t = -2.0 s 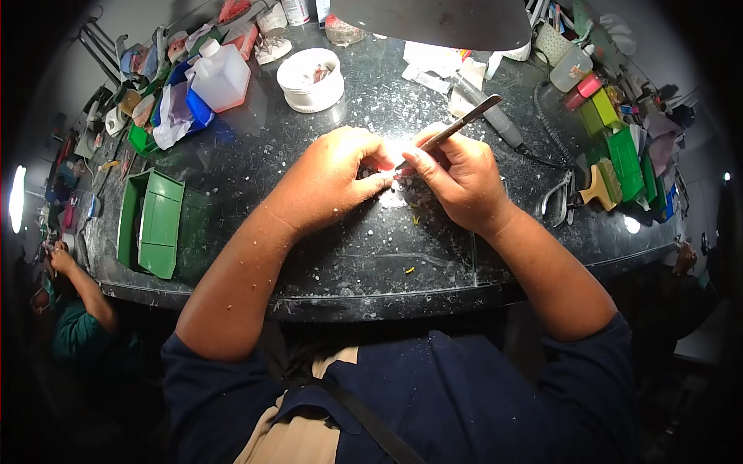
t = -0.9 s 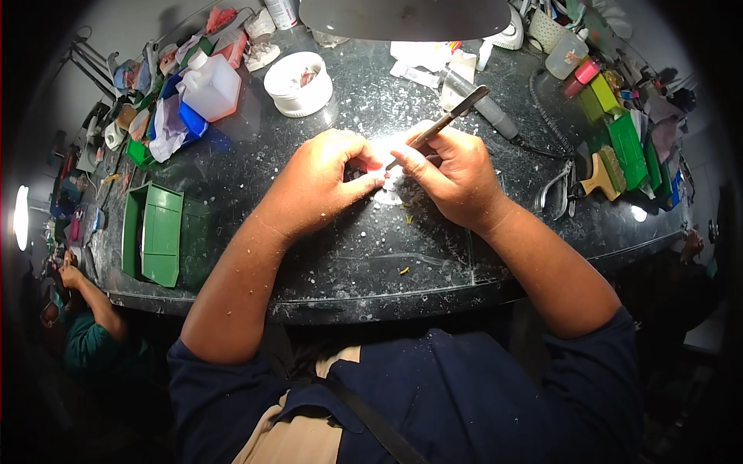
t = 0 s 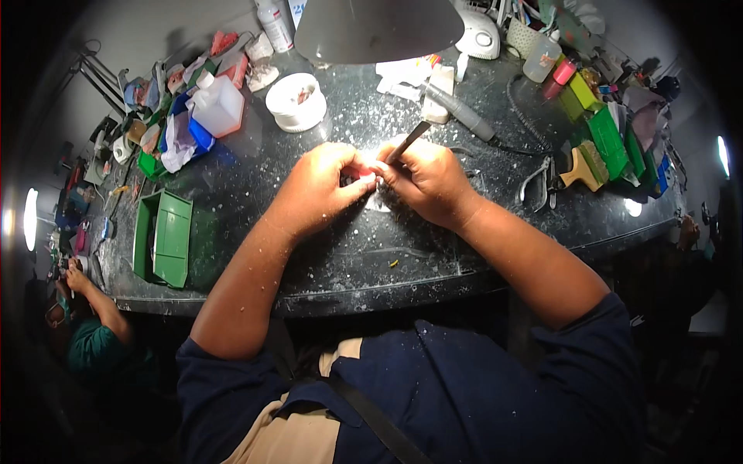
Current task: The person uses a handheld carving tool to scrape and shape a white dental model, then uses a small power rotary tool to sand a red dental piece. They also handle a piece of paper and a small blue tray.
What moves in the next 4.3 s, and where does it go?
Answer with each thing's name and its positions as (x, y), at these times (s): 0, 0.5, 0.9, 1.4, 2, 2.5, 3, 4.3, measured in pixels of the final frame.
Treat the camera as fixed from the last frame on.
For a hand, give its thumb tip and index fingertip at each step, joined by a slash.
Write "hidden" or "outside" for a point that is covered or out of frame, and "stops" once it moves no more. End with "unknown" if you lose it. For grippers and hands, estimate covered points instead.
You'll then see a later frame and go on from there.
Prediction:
metal carving knife with brown grip: (405, 144) (424, 132) (413, 139) (417, 136) (418, 135) (471, 146) (442, 175) (443, 169)
small pink denture piece: (371, 173) (375, 176) (377, 175) (377, 176) (378, 175) (367, 153) (379, 163) (387, 168)
left hand: (371, 182)/(360, 170) (372, 180)/(362, 170) (371, 180)/(361, 168) (370, 180)/(362, 168) (372, 178)/(363, 167) (364, 163)/(356, 145) (372, 183)/(370, 149) (370, 178)/(369, 158)
right hand: (382, 160)/(384, 154) (387, 153)/(392, 150) (384, 161)/(386, 156) (386, 158)/(388, 151) (387, 158)/(386, 151) (423, 124)/(413, 123) (392, 167)/(394, 154) (398, 171)/(393, 149)

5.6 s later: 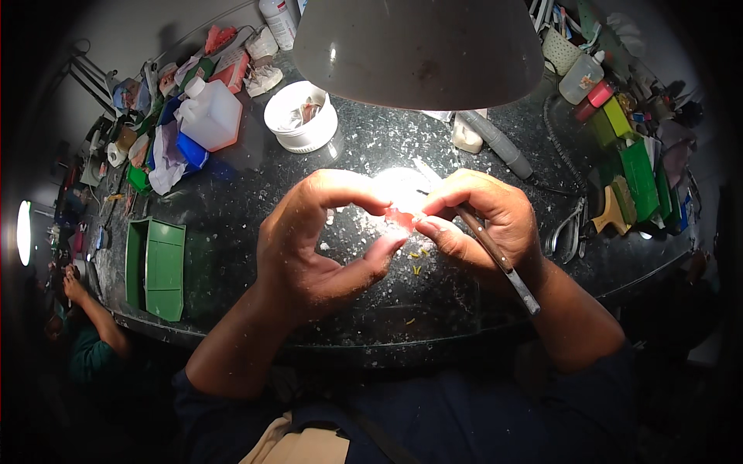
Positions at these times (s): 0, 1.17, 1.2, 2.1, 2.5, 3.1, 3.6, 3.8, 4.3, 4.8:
metal carving knife with brown grip: (481, 235) (472, 227) (472, 227) (465, 215) (462, 219) (459, 219) (463, 203) (465, 203) (456, 202) (463, 210)
small pink denture piece: (402, 218) (411, 214) (410, 214) (389, 211) (388, 211) (389, 210) (389, 213) stops
left hand: (388, 230)/(380, 201) (389, 222)/(393, 197) (392, 221)/(395, 195) (386, 215)/(379, 198) (385, 216)/(379, 199) (386, 216)/(380, 199) (388, 216)/(380, 200) (386, 217)/(379, 201) (394, 216)/(383, 203) (393, 219)/(381, 206)
right hand: (425, 228)/(427, 210) (424, 211)/(422, 195) (424, 211)/(421, 195) (419, 214)/(429, 204) (418, 217)/(427, 208) (415, 219)/(427, 210) (420, 198)/(428, 201) (422, 197)/(428, 200) (415, 197)/(428, 202) (418, 202)/(430, 203)

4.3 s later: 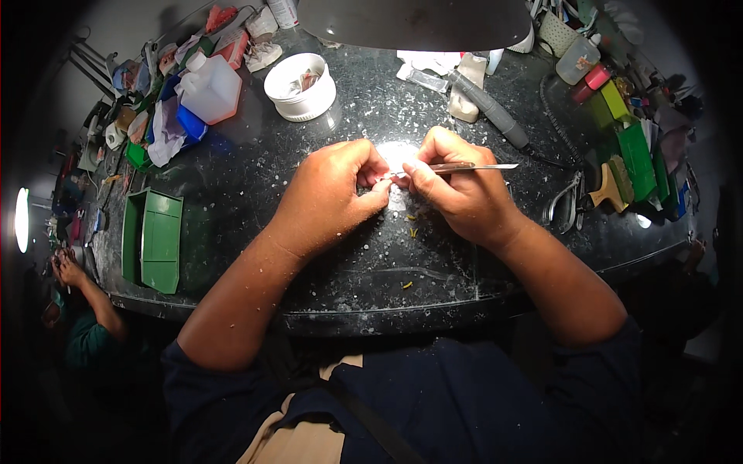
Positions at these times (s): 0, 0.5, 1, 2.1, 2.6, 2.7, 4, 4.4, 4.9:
metal carving knife with brown grip: (453, 168) (459, 175) (482, 155) (420, 173) stops
small pink denture piece: (390, 177) (389, 181) (384, 171) (396, 178) (405, 169) (403, 174) (422, 151) (419, 148) (428, 148)
crumpled lilac paper: (165, 132) (165, 132) (165, 132) (165, 132) (165, 132) (165, 132) (165, 132) (166, 121) (145, 75)
left hand: (390, 182)/(380, 170) (389, 184)/(378, 173) (382, 174)/(374, 160) (382, 184)/(383, 157) (399, 177)/(396, 162) (400, 179)/(397, 161) (158, 89)/(156, 84) (167, 103)/(168, 97) (141, 70)/(130, 63)
right hand: (412, 162)/(425, 168) (414, 166)/(426, 168) (439, 139)/(444, 130) (408, 184)/(414, 173) (424, 170)/(425, 158) (422, 176)/(422, 165) (436, 142)/(445, 134) (438, 140)/(444, 133) (445, 133)/(450, 131)

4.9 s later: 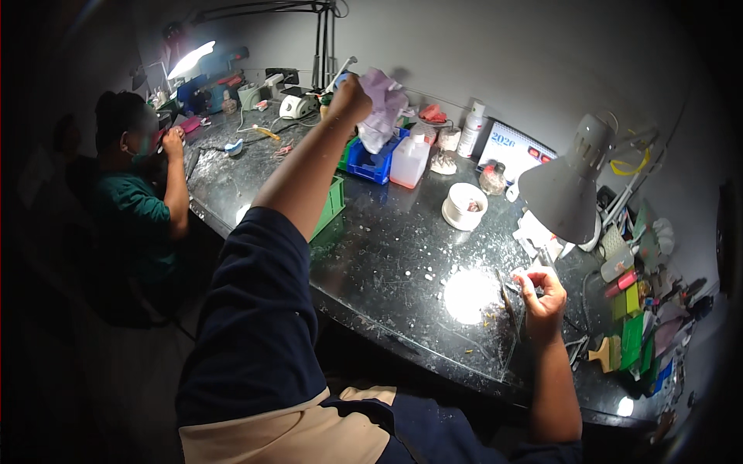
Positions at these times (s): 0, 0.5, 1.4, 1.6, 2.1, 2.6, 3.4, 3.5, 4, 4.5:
small pink denture piece: (515, 276) (515, 275) (472, 307) stops
crumpled lilac paper: (381, 108) (373, 115) (284, 61) (285, 66) (305, 70) (378, 116) (379, 140) stops
pale blue dental model: hidden hidden (377, 149) (377, 149) (385, 139) (391, 119) (518, 270) (517, 271) (495, 264) (474, 220)
left hand: (360, 92)/(353, 77) (358, 100)/(369, 85) (278, 61)/(282, 55) (276, 66)/(280, 59) (293, 77)/(295, 69) (357, 102)/(365, 93) (378, 133)/(384, 120) (391, 125)/(399, 112) (481, 240)/(492, 261) (456, 200)/(473, 209)
right hand: (522, 275)/(525, 275) (522, 275)/(522, 276) (381, 136)/(384, 130) (394, 146)/(392, 142) (396, 141)/(397, 135) (404, 119)/(412, 120) (514, 274)/(521, 260) (515, 275)/(520, 261) (502, 286)/(504, 272) (497, 296)/(503, 288)

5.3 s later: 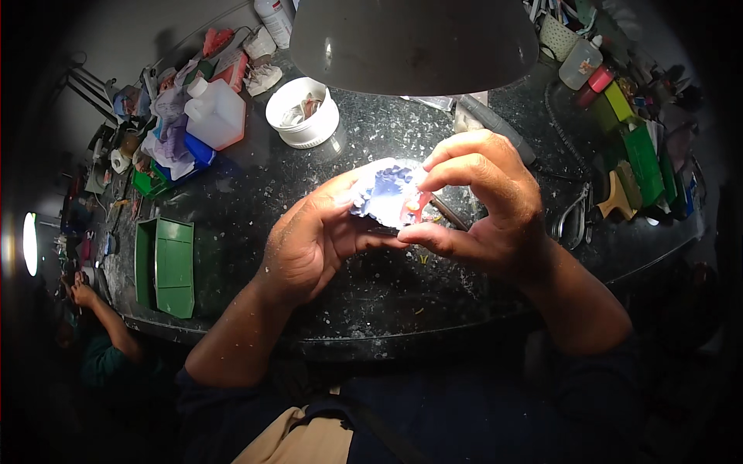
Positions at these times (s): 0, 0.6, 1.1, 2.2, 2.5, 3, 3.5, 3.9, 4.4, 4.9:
small pink denture piece: (416, 205) (407, 212) (404, 212) (378, 183) (373, 178) (358, 170) (372, 180) (369, 184) (387, 194) (391, 197)
pale blue dental model: (389, 194) (410, 228) (402, 239) (386, 203) (390, 208) (405, 242) stops
gray corded rotary handpiece: (502, 129) (502, 129) (502, 129) (502, 129) (502, 129) (490, 117) (485, 118) (488, 117) (436, 194) (434, 202)
left hand: (338, 184)/(388, 162) (368, 210)/(411, 198) (365, 203)/(401, 191) (340, 179)/(361, 151) (366, 191)/(367, 161) (338, 174)/(351, 151) (350, 177)/(358, 153) (348, 183)/(348, 168) (375, 202)/(377, 177) (378, 201)/(380, 179)
right hand: (408, 229)/(430, 180) (400, 239)/(414, 187) (412, 216)/(414, 198) (402, 244)/(416, 178) (404, 245)/(414, 187) (476, 118)/(485, 94) (488, 115)/(486, 106) (488, 119)/(481, 97) (390, 240)/(440, 191) (391, 230)/(437, 195)

